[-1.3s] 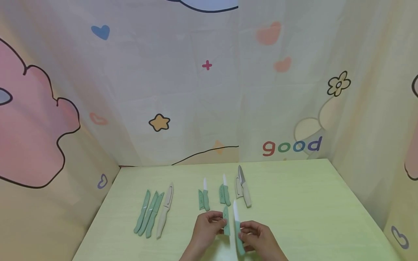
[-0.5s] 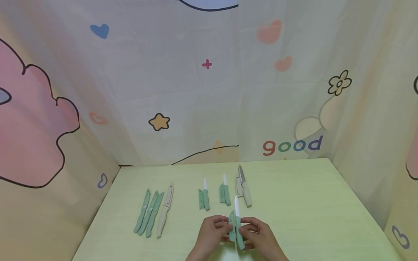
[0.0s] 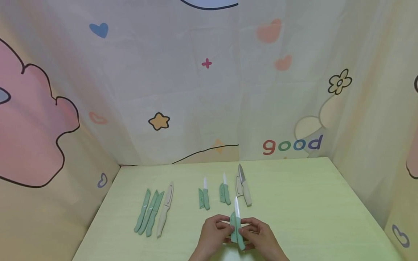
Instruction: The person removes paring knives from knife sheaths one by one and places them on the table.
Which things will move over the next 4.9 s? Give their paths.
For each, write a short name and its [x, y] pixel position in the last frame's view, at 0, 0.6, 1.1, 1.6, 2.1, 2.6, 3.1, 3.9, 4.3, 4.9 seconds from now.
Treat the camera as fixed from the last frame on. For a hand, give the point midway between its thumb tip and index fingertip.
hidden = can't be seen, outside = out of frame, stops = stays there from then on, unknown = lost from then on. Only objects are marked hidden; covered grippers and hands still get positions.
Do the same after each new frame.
left hand: [233, 217] [234, 218] [233, 216] [235, 215] [235, 215] [228, 214] [209, 216] [172, 212] [169, 212] [166, 210]
right hand: [238, 219] [239, 220] [240, 218] [240, 217] [243, 216] [239, 213] [222, 214] [190, 209] [179, 211] [170, 216]

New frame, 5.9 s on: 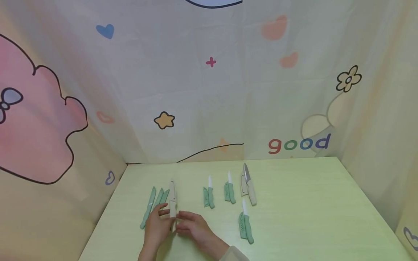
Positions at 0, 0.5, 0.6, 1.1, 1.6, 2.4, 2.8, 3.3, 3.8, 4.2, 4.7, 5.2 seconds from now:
beige-handled steel knife: [173, 207] [184, 206] [186, 207] [195, 209] [205, 211] [219, 215] [227, 218] [231, 220] [234, 222] [235, 225] stops
beige knife sheath: [172, 191] [183, 190] [185, 190] [194, 191] [203, 192] [217, 194] [225, 196] [229, 199] [233, 201] [233, 203] stops
left hand: [175, 205] [184, 206] [187, 207] [197, 209] [207, 211] [221, 216] [227, 218] [231, 220] [229, 212] [230, 200] stops
right hand: [182, 212] [190, 207] [191, 207] [197, 208] [206, 211] [220, 214] [227, 215] [231, 219] [234, 220] [236, 223] stops

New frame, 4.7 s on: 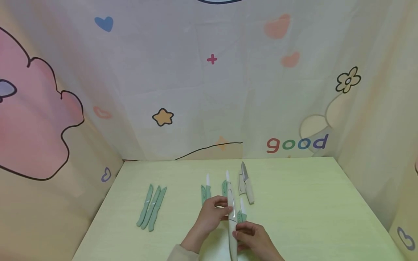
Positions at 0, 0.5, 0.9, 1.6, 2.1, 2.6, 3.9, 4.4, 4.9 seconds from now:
beige-handled steel knife: [233, 225] [233, 225] [232, 226] [230, 230] [231, 232] [232, 234] [229, 237] [230, 233] [233, 229]
beige knife sheath: [231, 204] [231, 204] [230, 201] [229, 198] [228, 196] [228, 195] [215, 187] [218, 194] [221, 201]
left hand: [232, 199] [232, 198] [230, 197] [228, 194] [228, 192] [228, 190] [217, 184] [219, 190] [221, 196]
right hand: [233, 224] [233, 224] [232, 226] [231, 230] [231, 232] [232, 234] [231, 239] [231, 234] [233, 230]

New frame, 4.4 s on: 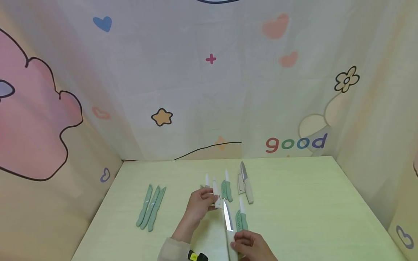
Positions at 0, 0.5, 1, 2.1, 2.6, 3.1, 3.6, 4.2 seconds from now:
beige-handled steel knife: [230, 233] [232, 229] [233, 226] [233, 220] [232, 219] [229, 221] [227, 222] [224, 227]
beige knife sheath: [217, 194] [220, 201] [223, 208] [225, 219] [224, 223] [221, 224] [219, 226] [215, 228]
left hand: [218, 190] [221, 196] [224, 203] [226, 216] [226, 217] [223, 220] [221, 222] [216, 222]
right hand: [231, 234] [232, 230] [233, 226] [233, 218] [231, 217] [228, 220] [226, 222] [223, 226]

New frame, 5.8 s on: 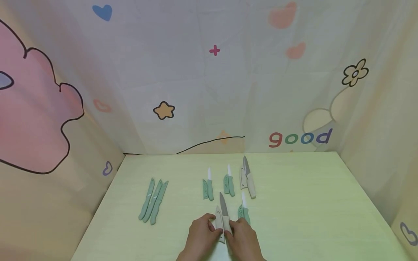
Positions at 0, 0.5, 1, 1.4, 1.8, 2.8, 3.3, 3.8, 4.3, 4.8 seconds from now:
green-handled paring knife with white blade: [157, 203] [157, 203] [157, 203] [157, 203] [157, 203] [157, 203] [161, 204] [161, 203] [167, 202] [180, 205]
green knife sheath: [163, 190] [163, 190] [163, 190] [163, 190] [163, 190] [163, 190] [162, 191] [161, 191] [166, 188] [179, 190]
left hand: [220, 218] [219, 218] [213, 217] [200, 217] [180, 211] [164, 210] [160, 206] [162, 204] [171, 205] [183, 207]
right hand: [226, 221] [228, 219] [217, 219] [202, 220] [190, 216] [167, 208] [166, 208] [170, 207] [177, 206] [185, 206]

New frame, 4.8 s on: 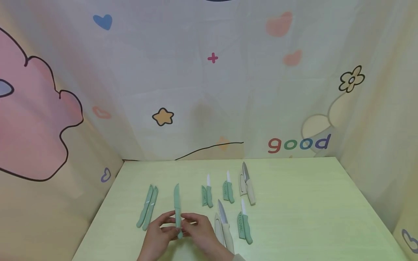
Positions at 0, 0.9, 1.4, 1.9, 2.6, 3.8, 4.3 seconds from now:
green-handled paring knife with white blade: [178, 212] [200, 214] [213, 216] [223, 220] [224, 226] [224, 229] [223, 234]
green knife sheath: [177, 196] [200, 197] [212, 199] [222, 203] [223, 208] stops
left hand: [182, 214] [203, 216] [215, 219] [221, 214] [223, 200] stops
right hand: [184, 213] [201, 213] [214, 215] [222, 218] [224, 225] [224, 230] [223, 235]

